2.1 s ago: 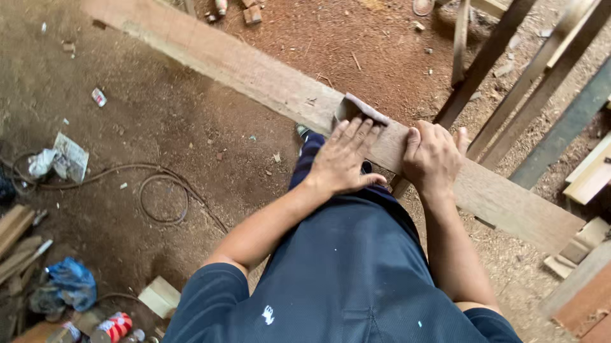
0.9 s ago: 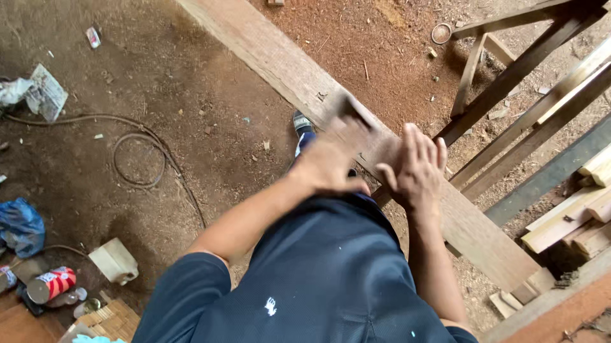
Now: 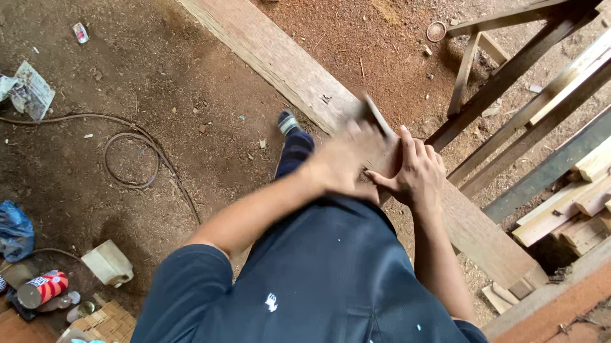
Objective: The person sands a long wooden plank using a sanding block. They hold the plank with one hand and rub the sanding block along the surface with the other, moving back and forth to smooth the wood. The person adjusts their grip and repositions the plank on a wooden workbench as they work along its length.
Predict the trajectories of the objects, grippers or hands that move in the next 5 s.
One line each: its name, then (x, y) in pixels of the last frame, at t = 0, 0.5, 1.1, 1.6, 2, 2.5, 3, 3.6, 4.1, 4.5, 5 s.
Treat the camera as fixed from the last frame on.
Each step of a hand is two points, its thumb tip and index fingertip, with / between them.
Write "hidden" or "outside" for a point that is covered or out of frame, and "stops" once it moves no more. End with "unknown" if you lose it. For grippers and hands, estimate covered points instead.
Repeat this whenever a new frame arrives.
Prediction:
folded sandpaper sanding block: (368, 120) (334, 79) (278, 60) (230, 23) (279, 56) (218, 22) (200, 9) (246, 46) (246, 44) (277, 59) outside
left hand: (368, 198)/(375, 142) (360, 151)/(353, 93) (292, 131)/(296, 79) (269, 97)/(256, 41) (303, 127)/(304, 69) (260, 77)/(248, 33) (268, 52)/(222, 1) (300, 88)/(263, 42) (295, 88)/(267, 43) (309, 111)/(291, 56) (274, 44)/outside
right hand: (365, 177)/(407, 129) (352, 176)/(406, 127) (344, 163)/(389, 111) (349, 165)/(390, 108) (348, 167)/(389, 111) (356, 170)/(395, 113) (355, 171)/(395, 111) (358, 172)/(396, 111) (360, 172)/(397, 113) (362, 172)/(397, 114) (361, 179)/(396, 118)

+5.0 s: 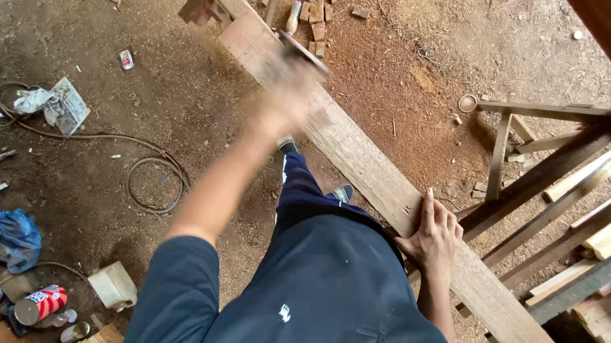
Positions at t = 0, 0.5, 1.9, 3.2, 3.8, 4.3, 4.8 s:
folded sandpaper sanding block: (298, 59) (248, 22) (231, 24) (253, 13) (340, 98) (368, 139) (342, 117)
left hand: (330, 111)/(310, 63) (296, 65)/(264, 14) (272, 56)/(247, 22) (295, 59)/(267, 4) (351, 174)/(338, 132) (374, 203)/(382, 152) (360, 176)/(359, 135)
right hand: (390, 242)/(433, 192) (392, 242)/(437, 195) (397, 248)/(440, 204) (409, 252)/(448, 206) (399, 248)/(439, 200) (391, 242)/(435, 194) (399, 239)/(442, 193)

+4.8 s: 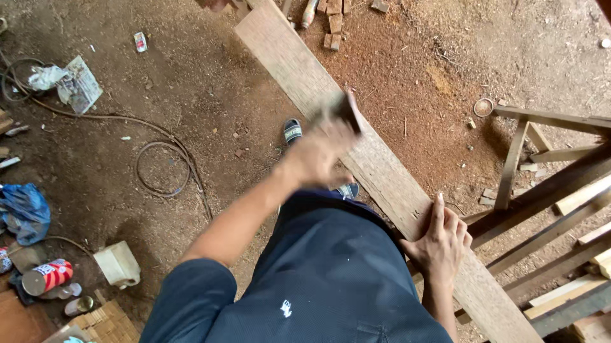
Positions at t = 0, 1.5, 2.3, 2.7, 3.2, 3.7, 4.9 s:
folded sandpaper sanding block: (341, 114) (321, 67) (405, 188) (423, 212) (392, 188) (375, 176) (447, 269)
left hand: (356, 175)/(358, 133) (321, 120)/(333, 93) (362, 211)/(385, 207) (366, 159)/(400, 132) (373, 141)/(378, 134) (374, 143)/(386, 139) (368, 117)/(370, 103)
right hand: (395, 241)/(441, 196) (396, 240)/(443, 200) (417, 230)/(456, 228) (399, 184)/(445, 205) (379, 170)/(412, 170) (335, 161)/(375, 152) (440, 234)/(481, 262)

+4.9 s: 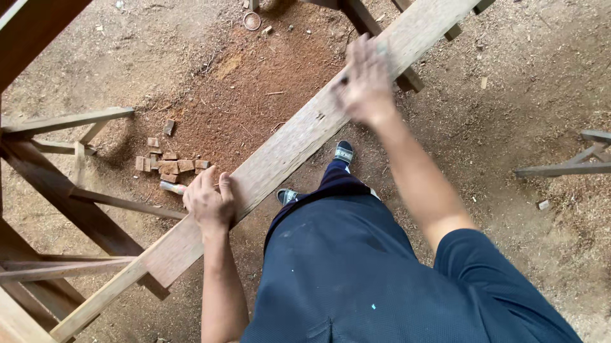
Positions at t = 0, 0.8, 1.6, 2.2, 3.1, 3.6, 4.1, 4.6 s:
folded sandpaper sanding block: (365, 69) (367, 60) (362, 66) (365, 63) (348, 93) (332, 95) (320, 119) (301, 136)
left hand: (223, 172)/(213, 168) (258, 147)/(245, 142) (258, 140)/(246, 137) (258, 134)/(249, 138) (269, 131)/(259, 128) (271, 127)/(262, 126) (270, 124)/(265, 137) (267, 125)/(267, 137)
right hand: (328, 81)/(351, 35) (348, 60)/(358, 14) (342, 58)/(356, 12) (349, 62)/(353, 25) (331, 88)/(338, 46) (310, 91)/(317, 55) (307, 123)/(303, 88) (293, 150)/(276, 121)

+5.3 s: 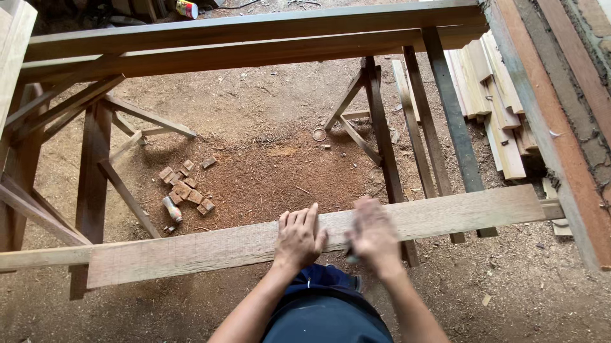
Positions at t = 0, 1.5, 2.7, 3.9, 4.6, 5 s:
folded sandpaper sanding block: (363, 238) (419, 245) (488, 230) (471, 236) (463, 232) (484, 227)
left hand: (323, 229)/(313, 204) (396, 262)/(397, 210) (437, 259)/(435, 207) (449, 259)/(439, 210) (442, 253)/(435, 203) (442, 259)/(430, 205)
right hand: (350, 227)/(363, 202) (412, 227)/(431, 207) (473, 219)/(486, 198) (456, 227)/(473, 204) (446, 228)/(459, 203) (469, 216)/(490, 196)

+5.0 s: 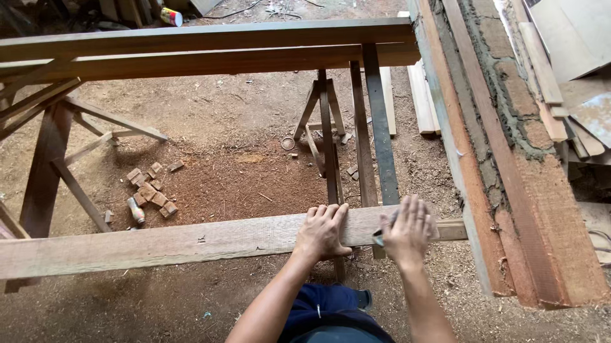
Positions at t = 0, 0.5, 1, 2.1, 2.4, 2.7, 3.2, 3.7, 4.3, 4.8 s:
folded sandpaper sanding block: (397, 226) (384, 222) (405, 221) (373, 232) (409, 225) (365, 221) (371, 225) (359, 219) (339, 228) (279, 226)
left hand: (349, 255)/(341, 203) (353, 255)/(343, 202) (353, 258)/(344, 206) (349, 255)/(342, 204) (355, 255)/(345, 203) (352, 253)/(342, 204) (354, 254)/(344, 204) (340, 245)/(346, 202) (310, 244)/(292, 200) (264, 267)/(253, 210)
right hand: (382, 215)/(405, 196) (370, 209)/(395, 189) (395, 208)/(422, 194) (357, 223)/(380, 200) (395, 215)/(420, 197) (344, 226)/(361, 198) (357, 222)/(378, 198) (345, 230)/(360, 204) (322, 230)/(342, 203) (260, 245)/(273, 212)

